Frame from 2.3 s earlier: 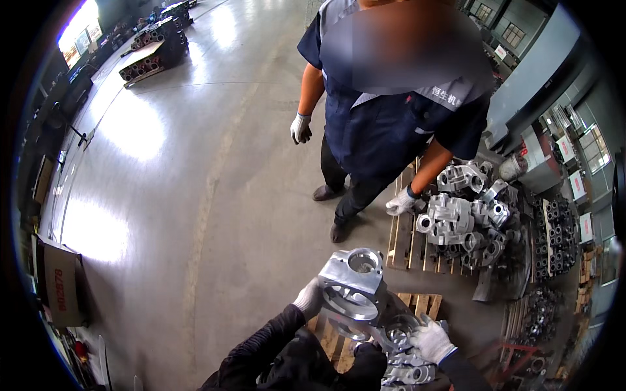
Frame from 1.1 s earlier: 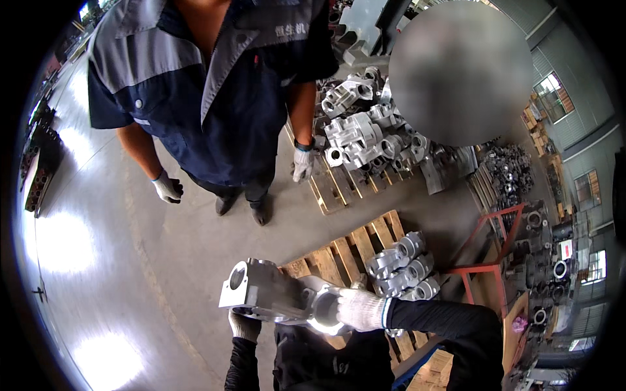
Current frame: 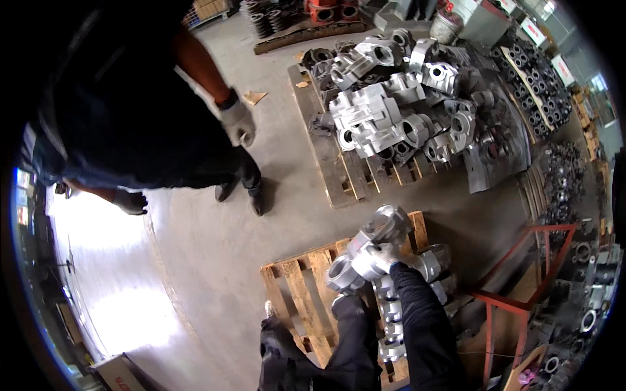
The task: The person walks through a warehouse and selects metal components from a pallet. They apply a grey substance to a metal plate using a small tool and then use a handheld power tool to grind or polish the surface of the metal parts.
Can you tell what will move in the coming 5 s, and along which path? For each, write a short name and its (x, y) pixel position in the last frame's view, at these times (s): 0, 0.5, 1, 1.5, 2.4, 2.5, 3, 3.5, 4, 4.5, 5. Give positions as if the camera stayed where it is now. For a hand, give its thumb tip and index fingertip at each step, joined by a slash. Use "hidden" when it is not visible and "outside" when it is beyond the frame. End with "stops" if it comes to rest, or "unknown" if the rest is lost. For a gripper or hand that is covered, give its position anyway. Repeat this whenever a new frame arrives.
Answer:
silver aluminium casting: (370, 249) (387, 238) (387, 248) stops
left hand: outside outside (258, 356)/(260, 349) (215, 358)/(217, 354) (226, 367)/(226, 361) (226, 367)/(226, 361) (223, 378)/(222, 372) (241, 388)/(243, 383) (146, 365)/(150, 361) (104, 344)/(108, 338) (95, 357)/(97, 351)
right hand: (368, 247)/(372, 250) (398, 220)/(403, 229) (420, 279)/(413, 282) (399, 297)/(395, 294) (366, 338)/(369, 331) (357, 336)/(360, 329) (229, 295)/(234, 288) (165, 283)/(167, 277) (129, 335)/(126, 329) (100, 338)/(101, 336) (91, 352)/(92, 352)

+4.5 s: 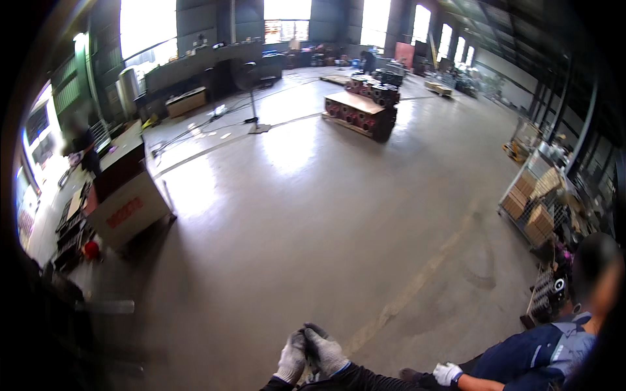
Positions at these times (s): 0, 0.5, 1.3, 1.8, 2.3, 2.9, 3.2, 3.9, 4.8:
left hand: (296, 335)/(300, 333) (226, 270)/(236, 271) (269, 195)/(276, 204) (258, 168)/(261, 176) (270, 167)/(270, 177) (243, 166)/(246, 169) (240, 149)/(244, 150) (207, 135)/(212, 138) (188, 118)/(186, 123)
right hand: (307, 330)/(303, 324) (235, 266)/(230, 261) (277, 203)/(273, 197) (264, 158)/(255, 158) (273, 175)/(268, 172) (247, 170)/(239, 172) (246, 161)/(239, 165) (211, 136)/(208, 139) (194, 109)/(190, 111)

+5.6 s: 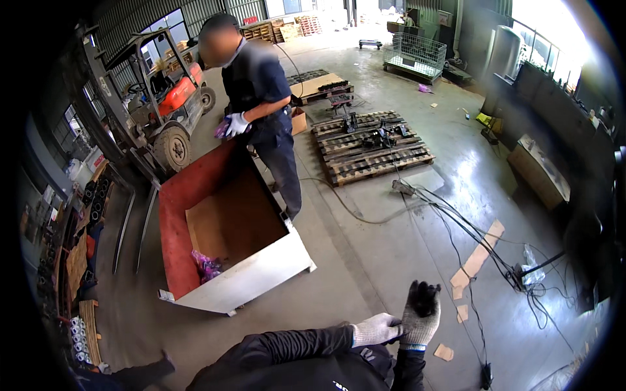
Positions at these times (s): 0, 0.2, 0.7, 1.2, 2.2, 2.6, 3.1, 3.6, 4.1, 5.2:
left hand: (405, 330)/(398, 336) (422, 299)/(418, 303) (464, 211)/(459, 217) (466, 164)/(460, 169) (473, 118)/(471, 114) (485, 111)/(484, 109) (475, 96)/(474, 95) (459, 79)/(457, 78) (432, 61)/(430, 60) (386, 50)/(385, 50)
right hand: (437, 298)/(436, 285) (458, 266)/(454, 253) (465, 172)/(458, 165) (467, 135)/(460, 129) (465, 125)/(466, 127) (468, 118)/(464, 117) (461, 98)/(458, 96) (443, 82)/(447, 78) (427, 71)/(424, 71) (384, 55)/(382, 56)

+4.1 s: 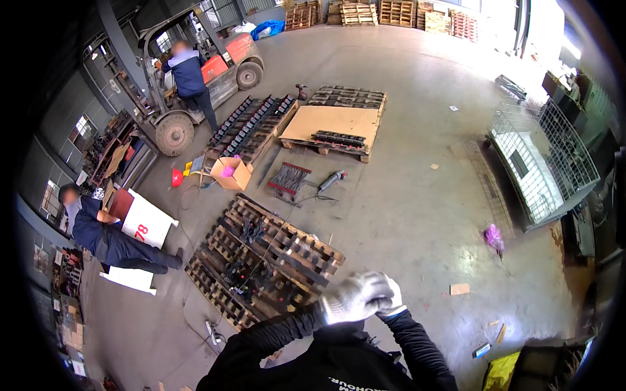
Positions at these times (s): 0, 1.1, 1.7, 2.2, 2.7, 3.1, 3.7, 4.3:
left hand: (385, 304)/(390, 293) (386, 137)/(381, 137) (344, 107)/(344, 105) (320, 120)/(318, 122) (303, 115)/(302, 117) (287, 111)/(287, 113) (276, 120)/(276, 123) (278, 116)/(275, 119)
right hand: (363, 295)/(364, 287) (361, 152)/(357, 152) (359, 112)/(356, 112) (347, 110)/(343, 109) (337, 107)/(334, 107) (319, 105)/(319, 106) (312, 117)/(313, 118) (321, 123)/(325, 123)

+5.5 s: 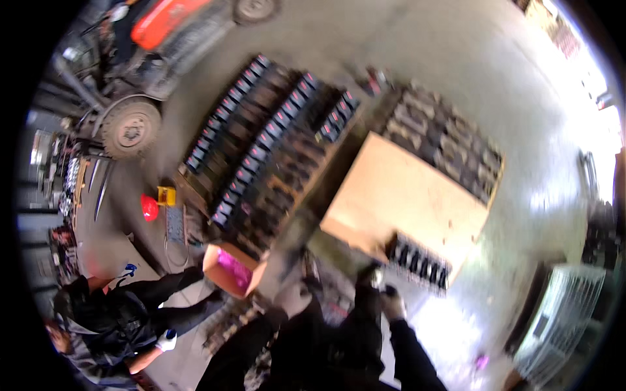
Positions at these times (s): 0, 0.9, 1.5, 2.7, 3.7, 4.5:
black metal bracket: (397, 248) (399, 252) (367, 245) (250, 345) hidden hidden
black metal bracket: (408, 255) (410, 261) (408, 261) (283, 286) hidden hidden
left hand: (310, 296)/(305, 294) (388, 270)/(383, 271) (367, 262)/(367, 263) (267, 350)/(269, 347) (315, 302)/(315, 297) (420, 282)/(411, 284)
right hand: (381, 293)/(386, 286) (398, 281)/(410, 271) (398, 270)/(406, 273) (295, 292)/(295, 283) (374, 284)/(381, 278) (431, 289)/(435, 287)

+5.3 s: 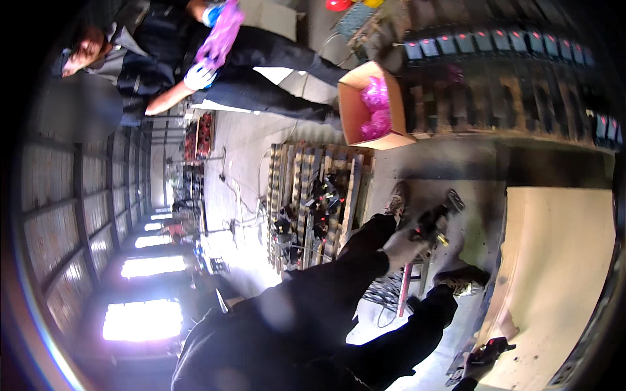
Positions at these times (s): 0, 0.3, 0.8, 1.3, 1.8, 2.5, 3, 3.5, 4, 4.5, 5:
black metal bracket: (435, 220) (325, 194) (275, 193) (283, 191) (285, 189) hidden hidden hidden hidden hidden (276, 196)
black metal bracket: (490, 350) (506, 305) (396, 205) (311, 163) stops
black metal bracket: (477, 360) (477, 360) (477, 360) (477, 360) (477, 360) (477, 360) (477, 360) (478, 350) (458, 258) (309, 195) (289, 226)
black metal bracket: (471, 369) (471, 369) (471, 369) (471, 369) (471, 369) (471, 369) (471, 369) (472, 361) (463, 354) (470, 273) (347, 175)
left hand: (423, 245)/(420, 244) (339, 214)/(347, 217) (286, 212)/(294, 209) (290, 202)/(294, 199) (294, 208)/(299, 209) (427, 300)/(431, 297) (450, 360)/(449, 348) (464, 358)/(463, 352) (440, 282)/(435, 278) (305, 210)/(311, 213) (282, 229)/(289, 229)
right hand: (492, 350)/(491, 343) (502, 326)/(501, 328) (402, 224)/(415, 213) (316, 174)/(323, 161) (323, 182)/(326, 162) (444, 347)/(456, 354) (442, 367)/(444, 368) (457, 366)/(453, 362) (453, 358)/(451, 355) (457, 300)/(464, 299) (338, 189)/(346, 187)

